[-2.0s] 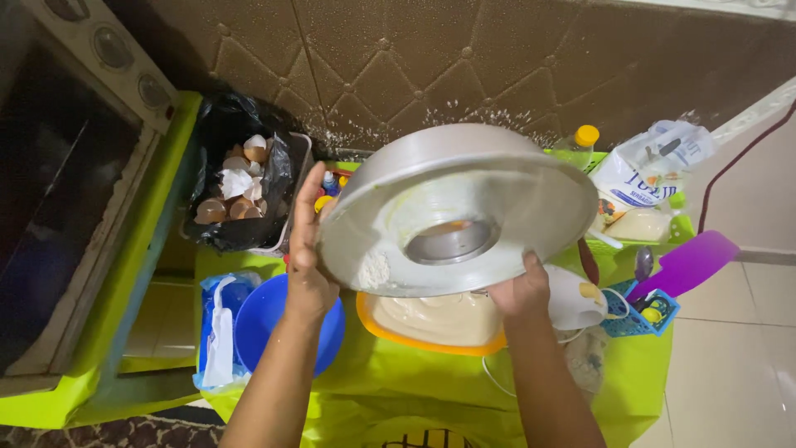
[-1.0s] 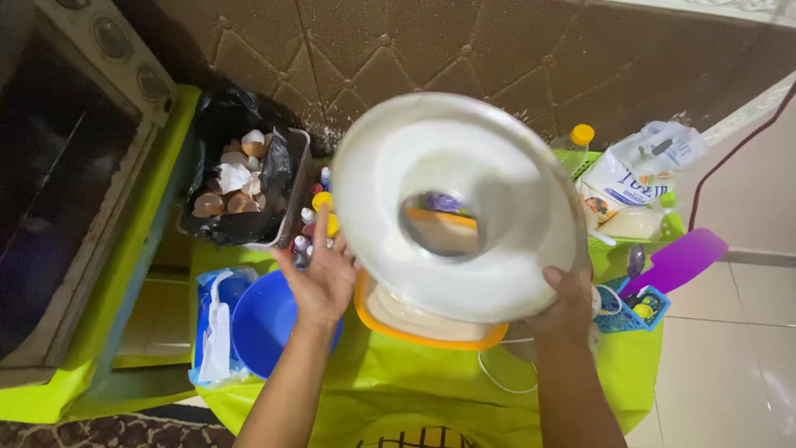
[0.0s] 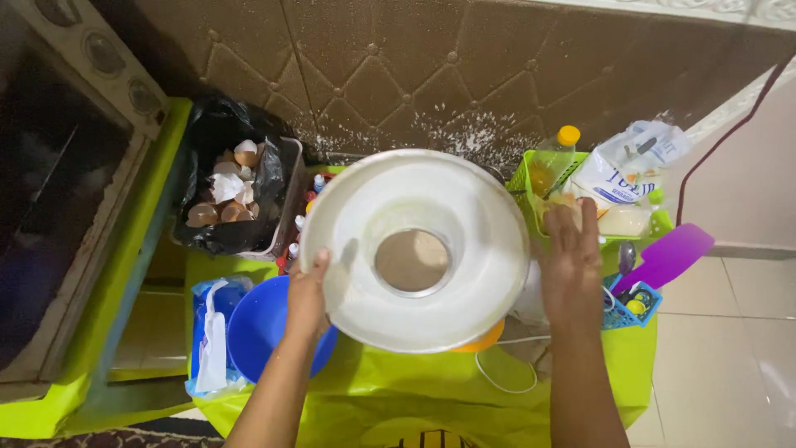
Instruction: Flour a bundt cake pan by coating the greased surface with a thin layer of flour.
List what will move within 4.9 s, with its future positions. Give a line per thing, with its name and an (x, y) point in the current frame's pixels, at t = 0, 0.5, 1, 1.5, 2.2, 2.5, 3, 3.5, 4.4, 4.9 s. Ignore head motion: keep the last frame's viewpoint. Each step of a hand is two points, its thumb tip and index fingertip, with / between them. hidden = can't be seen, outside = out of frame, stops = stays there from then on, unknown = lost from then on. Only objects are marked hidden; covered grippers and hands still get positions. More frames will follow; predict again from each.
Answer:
aluminum bundt cake pan: (413, 254) (419, 289) (417, 262) (417, 266) (409, 273) (419, 285) (417, 259) (429, 268) (431, 247) (423, 248)
left hand: (328, 253)/(323, 252) (332, 250)/(332, 240) (315, 259)/(322, 252) (288, 255)/(324, 241) (323, 255)/(317, 237) (310, 231)/(329, 211) (322, 269)/(314, 250) (296, 259)/(323, 191) (354, 275)/(334, 194) (318, 221)/(324, 199)
right hand: (548, 266)/(559, 223) (507, 287)/(516, 249) (517, 253)/(502, 254) (527, 259)/(516, 246) (546, 260)/(553, 212) (506, 288)/(513, 257) (528, 278)/(514, 259) (527, 269)/(523, 255) (494, 282)/(518, 240) (538, 246)/(506, 242)

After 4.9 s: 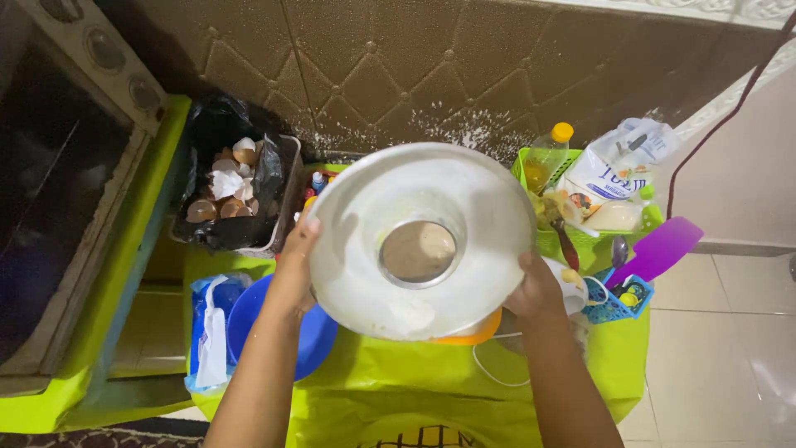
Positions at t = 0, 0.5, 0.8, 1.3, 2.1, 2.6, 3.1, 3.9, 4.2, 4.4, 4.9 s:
aluminum bundt cake pan: (420, 245) (415, 246) (407, 256) (403, 260) (429, 239) (415, 263) (395, 231) (276, 211) (278, 216) (284, 214) (339, 187)
small purple sieve: (444, 174) (444, 174) (444, 174) (444, 174) (444, 174) (444, 174) (444, 174) (444, 174) (445, 179) (442, 174) (415, 244)
left hand: (318, 218)/(324, 198) (274, 236)/(316, 220) (282, 245)/(319, 235) (293, 269)/(317, 256) (228, 256)/(290, 211) (279, 258)/(318, 246) (282, 280)/(302, 264) (204, 295)/(211, 263) (207, 298)/(215, 265) (215, 296)/(225, 266) (321, 301)/(248, 222)
right hand: (533, 244)/(502, 240) (524, 243)/(493, 235) (500, 265)/(491, 251) (546, 241)/(529, 224) (540, 259)/(520, 247) (529, 277)/(509, 264) (532, 229)/(522, 211) (483, 205)/(481, 185) (470, 192)/(473, 188) (469, 189)/(475, 188) (447, 279)/(448, 269)

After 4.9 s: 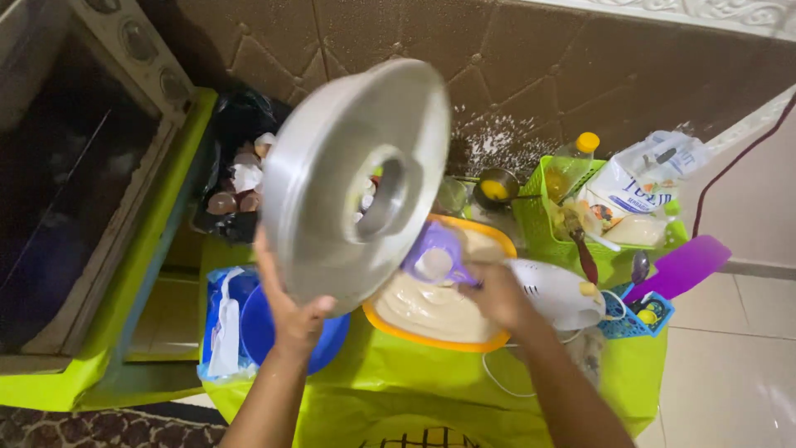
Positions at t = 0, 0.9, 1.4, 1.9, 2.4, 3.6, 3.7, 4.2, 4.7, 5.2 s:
aluminum bundt cake pan: (358, 189) (505, 252) (401, 188) (510, 263) (507, 270) (252, 249) (248, 252) (298, 260) (364, 233) (348, 238)
small purple sieve: (437, 256) (433, 267) (430, 273) hidden hidden (465, 238) (464, 236) (467, 296) (474, 297) (468, 289)
left hand: (335, 306)/(265, 220) (451, 338)/(444, 265) (367, 290)/(299, 214) (455, 348)/(476, 300) (449, 346)/(478, 290) (185, 334)/(209, 299) (182, 337)/(202, 300) (231, 338)/(239, 301) (279, 316)/(288, 285) (271, 301)/(303, 278)
right hand: (461, 285)/(462, 274) (449, 301)/(455, 289) (448, 308)/(451, 304) (445, 303)/(454, 307) (449, 300)/(458, 302) (495, 281)/(502, 263) (495, 283)/(501, 265) (493, 345)/(496, 321) (498, 356)/(498, 331) (493, 350)/(495, 325)

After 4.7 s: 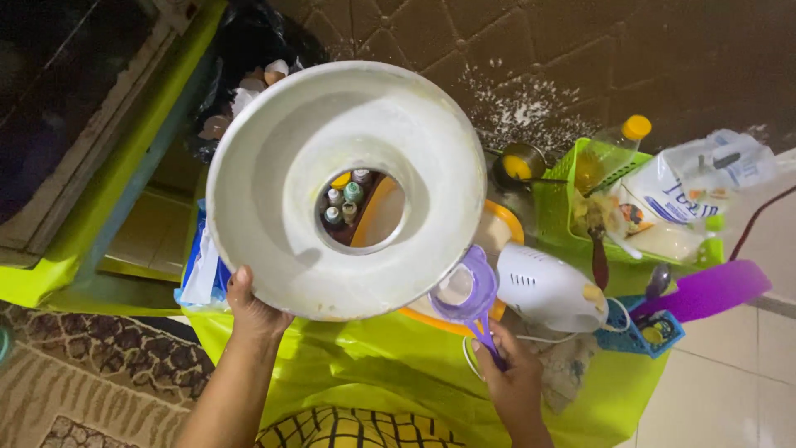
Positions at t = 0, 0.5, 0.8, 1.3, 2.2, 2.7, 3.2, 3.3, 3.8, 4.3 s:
aluminum bundt cake pan: (351, 197) (334, 199) (309, 180) (247, 111) (254, 123) (251, 124) (260, 120) stops
small purple sieve: (463, 286) (455, 277) (457, 270) (448, 267) (409, 220) (365, 215) (249, 260) (239, 254) (250, 246) (247, 247)
left hand: (248, 270)/(267, 239) (240, 252)/(283, 235) (211, 231)/(256, 212) (194, 163)/(232, 153) (205, 174)/(227, 168) (196, 187)/(226, 179) (161, 246)/(137, 232) (159, 248)/(134, 233) (155, 255)/(134, 240) (180, 258)/(156, 240)
right hand: (476, 352)/(482, 326) (474, 344)/(481, 319) (476, 332)/(486, 307) (472, 327)/(480, 303) (444, 283)/(452, 255) (409, 269)/(412, 249) (305, 290)/(305, 272) (291, 285)/(294, 268) (291, 276)/(298, 261) (285, 277)/(293, 263)

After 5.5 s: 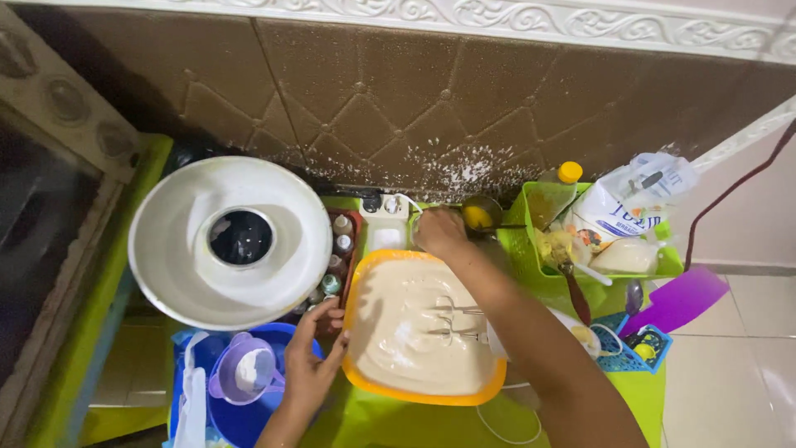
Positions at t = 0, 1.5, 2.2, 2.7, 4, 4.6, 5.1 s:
pink measuring spoon: hidden (472, 216) (652, 390) (579, 379) (555, 375) stops
left hand: (348, 337)/(336, 302) (322, 352)/(313, 321) (319, 363)/(303, 329) (321, 383)/(296, 343) (417, 267)/(386, 218) (429, 251)/(401, 226) (425, 235)/(400, 210)
right hand: (426, 232)/(431, 233) (518, 212)/(515, 215) (699, 417)/(699, 418) (563, 400)/(565, 398) (632, 179)/(637, 172) (630, 184)/(631, 182) (664, 179)/(658, 178)

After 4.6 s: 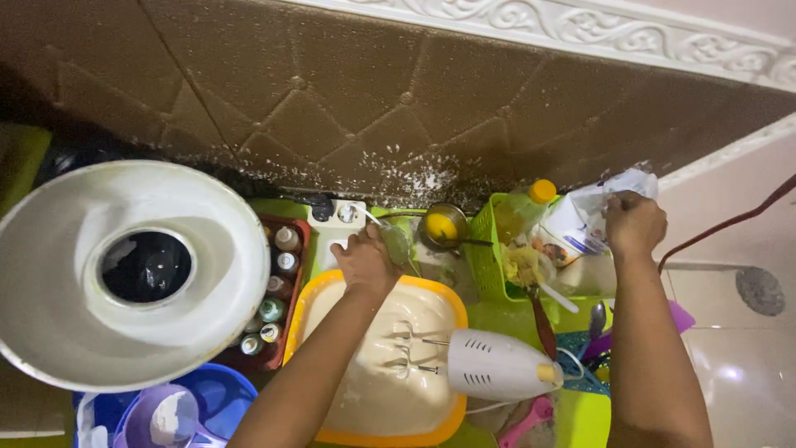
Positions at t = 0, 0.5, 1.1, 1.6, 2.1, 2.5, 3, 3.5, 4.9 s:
clear drinking glass: (393, 244) (390, 234) (448, 242) (480, 254) (465, 245) (458, 246) (454, 249) (468, 255) (490, 236)
metal spoon: hidden (636, 204) (652, 208) (640, 195) (484, 261) (648, 183) (620, 200) (653, 207) (535, 258)
left hand: (401, 265)/(371, 236) (398, 252)/(371, 223) (452, 273)/(434, 200) (484, 281)/(474, 225) (473, 275)/(455, 215) (465, 275)/(450, 217) (459, 277)/(445, 222) (473, 283)/(461, 227) (500, 264)/(477, 211)
right hand: (617, 202)/(618, 199) (654, 202)/(648, 200) (726, 223)/(720, 213) (723, 197)/(720, 189) (514, 282)/(506, 270) (672, 180)/(671, 178) (630, 201)/(627, 203) (686, 202)/(669, 206) (582, 265)/(557, 261)

